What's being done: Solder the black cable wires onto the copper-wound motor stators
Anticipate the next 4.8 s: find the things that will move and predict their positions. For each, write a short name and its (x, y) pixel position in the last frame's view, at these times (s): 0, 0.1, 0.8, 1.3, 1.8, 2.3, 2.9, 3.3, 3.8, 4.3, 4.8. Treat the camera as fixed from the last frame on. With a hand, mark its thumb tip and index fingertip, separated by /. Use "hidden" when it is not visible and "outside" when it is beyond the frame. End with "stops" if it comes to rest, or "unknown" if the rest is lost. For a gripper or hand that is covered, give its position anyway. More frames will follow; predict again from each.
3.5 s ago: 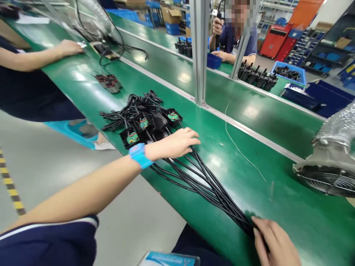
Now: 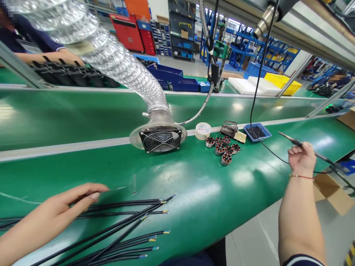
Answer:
soldering iron: (304, 147) (314, 151) (228, 168) (198, 171) (194, 169) (195, 166) (194, 165) (189, 175) (195, 171) (202, 167) (204, 167)
thin silver solder wire: hidden (32, 192) (49, 180) (28, 173) (39, 169) (40, 169) (39, 169) (47, 167) (30, 175) (53, 166) (11, 172)
copper-wound motor stator: (226, 160) (226, 160) (220, 167) (175, 178) stops
black cable: outside outside outside outside outside outside outside outside outside (13, 220) (23, 211)
right hand: (302, 141)/(304, 146) (307, 149)/(308, 144) (219, 171)/(218, 167) (188, 174)/(188, 169) (182, 174)/(185, 165) (185, 167)/(188, 159) (181, 171)/(188, 160) (176, 186)/(179, 171) (181, 181)/(188, 161) (191, 174)/(194, 160) (193, 171)/(196, 160)

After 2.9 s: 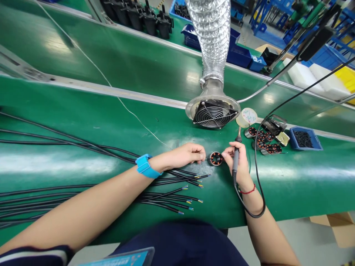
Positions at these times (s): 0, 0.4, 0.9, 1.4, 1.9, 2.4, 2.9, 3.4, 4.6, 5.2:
soldering iron: (236, 154) (226, 160) (237, 160) (250, 160) (250, 161) (245, 171) (241, 172) (237, 171) (245, 182) (241, 193)
thin silver solder wire: (134, 115) (139, 115) (128, 114) (145, 112) (127, 108) (149, 116) (146, 119) (141, 125) (144, 126) (154, 130)
black cable: (92, 143) (92, 143) (95, 150) (114, 154) (116, 147) (131, 152) (135, 153) (133, 153) (130, 148) (143, 151)
left hand: (207, 159)/(203, 163) (211, 159)/(207, 164) (182, 169)/(184, 172) (205, 169)/(208, 171) (188, 172)/(187, 176) (208, 164)/(207, 169) (206, 170)/(207, 176) (210, 163)/(197, 175) (207, 157)/(206, 160) (208, 156)/(208, 160)
right hand: (223, 155)/(230, 146) (211, 165)/(218, 153) (219, 163)/(231, 147) (232, 162)/(242, 150) (236, 159)/(244, 151) (223, 171)/(238, 157) (220, 170)/(233, 156) (216, 171)/(230, 157) (235, 178)/(240, 169) (228, 184)/(232, 180)

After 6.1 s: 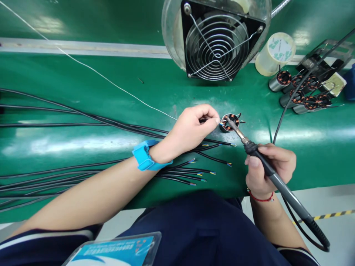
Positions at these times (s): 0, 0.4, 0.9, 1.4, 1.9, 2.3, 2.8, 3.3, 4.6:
soldering iron: (268, 169) (270, 165) (252, 129) (247, 132) (253, 131) (248, 131) (250, 131) (264, 130) (275, 161)
thin silver solder wire: (126, 92) (126, 91) (120, 87) (110, 85) (109, 90) (112, 87) (117, 85) (105, 92) (127, 86)
copper-wound motor stator: (230, 123) (230, 123) (230, 123) (229, 123) (229, 123) (229, 123) (230, 123) (222, 125) (222, 125)
black cable: (103, 119) (102, 119) (96, 118) (86, 119) (84, 119) (86, 118) (89, 120) (83, 121) (98, 123)
left hand: (217, 119)/(217, 125) (218, 119)/(217, 125) (219, 119)/(218, 125) (218, 122)/(217, 122) (218, 120)/(214, 123) (219, 125)/(215, 126) (224, 126)/(220, 129) (217, 122)/(212, 128) (222, 119)/(219, 126)
right hand: (251, 158)/(259, 150) (248, 155)/(261, 141) (232, 127)/(239, 101) (231, 128)/(238, 106) (233, 129)/(241, 105) (231, 131)/(235, 108) (230, 129)/(239, 107) (246, 126)/(258, 102) (252, 151)/(261, 133)

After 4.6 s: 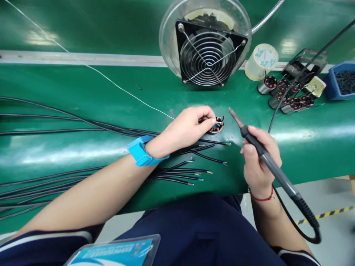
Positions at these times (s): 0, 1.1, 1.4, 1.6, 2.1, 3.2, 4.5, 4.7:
soldering iron: (263, 154) (252, 167) (252, 162) (261, 146) (243, 128) (238, 125) (261, 151) (261, 151)
thin silver solder wire: (128, 92) (133, 99) (132, 98) (130, 95) (125, 94) (125, 89) (132, 99) (133, 98)
black cable: (100, 126) (111, 127) (110, 125) (106, 126) (95, 123) (96, 126) (114, 126) (115, 126)
right hand: (243, 147)/(250, 130) (234, 157)/(237, 145) (235, 151)/(240, 138) (236, 136)/(247, 110) (226, 128)/(233, 105) (222, 124)/(228, 102) (243, 142)/(241, 134) (243, 141)/(241, 135)

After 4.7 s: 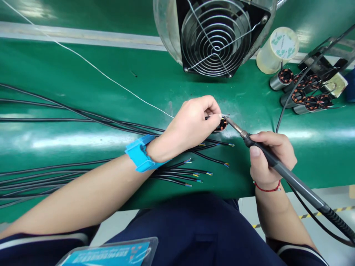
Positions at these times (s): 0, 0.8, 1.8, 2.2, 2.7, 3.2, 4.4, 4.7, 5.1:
soldering iron: (272, 160) (271, 131) (248, 131) (248, 129) (250, 128) (250, 138) (238, 137) (240, 135) (239, 131)
thin silver solder wire: (122, 87) (121, 89) (110, 78) (110, 78) (108, 77) (108, 77) (104, 77) (106, 75) (99, 78)
copper-wound motor stator: (220, 125) (220, 125) (219, 133) (219, 132) (221, 132) (223, 130) (216, 130) (217, 125) (216, 124)
left hand: (216, 116)/(218, 120) (218, 115)/(218, 120) (219, 124)/(216, 129) (220, 125)/(218, 130) (220, 122)/(218, 125) (220, 119)/(219, 122) (219, 122)/(216, 127) (218, 120)/(215, 125) (218, 117)/(214, 120)
right hand: (251, 147)/(249, 139) (247, 119)/(251, 96) (224, 134)/(230, 115) (222, 131)/(232, 109) (228, 129)/(239, 105) (230, 134)/(241, 112) (222, 131)/(224, 115) (222, 126)/(230, 109) (223, 127)/(231, 109)

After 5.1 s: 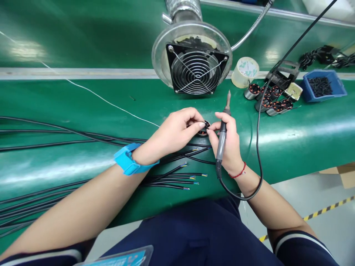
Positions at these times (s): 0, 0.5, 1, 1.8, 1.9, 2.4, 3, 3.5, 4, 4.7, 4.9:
soldering iron: (223, 133) (217, 138) (228, 136) (242, 130) (241, 130) (238, 132) (226, 141) (263, 121) (232, 132) stops
thin silver solder wire: (111, 104) (120, 87) (115, 92) (82, 74) (43, 65) outside (91, 98) (106, 90) (80, 93) (104, 84) (100, 85)
copper-wound motor stator: (204, 129) (205, 140) (210, 140) (190, 121) (172, 109) (146, 77) stops
copper-wound motor stator: (262, 105) (262, 105) (262, 105) (262, 105) (262, 105) (262, 105) (262, 105) (265, 104) (226, 123) (205, 133) (203, 133)
black cable: (92, 136) (94, 139) (96, 136) (67, 131) (48, 130) (40, 142) stops
left hand: (204, 124)/(202, 127) (203, 132)/(203, 137) (201, 130)/(202, 134) (180, 114)/(180, 117) (162, 100)/(164, 102) (115, 67)/(114, 61) (201, 140)/(199, 144) (194, 135)/(194, 140) (195, 133)/(196, 136) (201, 133)/(203, 137) (196, 131)/(197, 135)
right hand: (210, 132)/(214, 116) (209, 136)/(204, 120) (212, 132)/(214, 118) (225, 126)/(232, 110) (225, 127)/(231, 111) (224, 129)/(226, 115) (211, 141)/(205, 127) (264, 120)/(262, 109) (228, 133)/(221, 127) (217, 128)/(220, 118) (212, 131)/(217, 118)

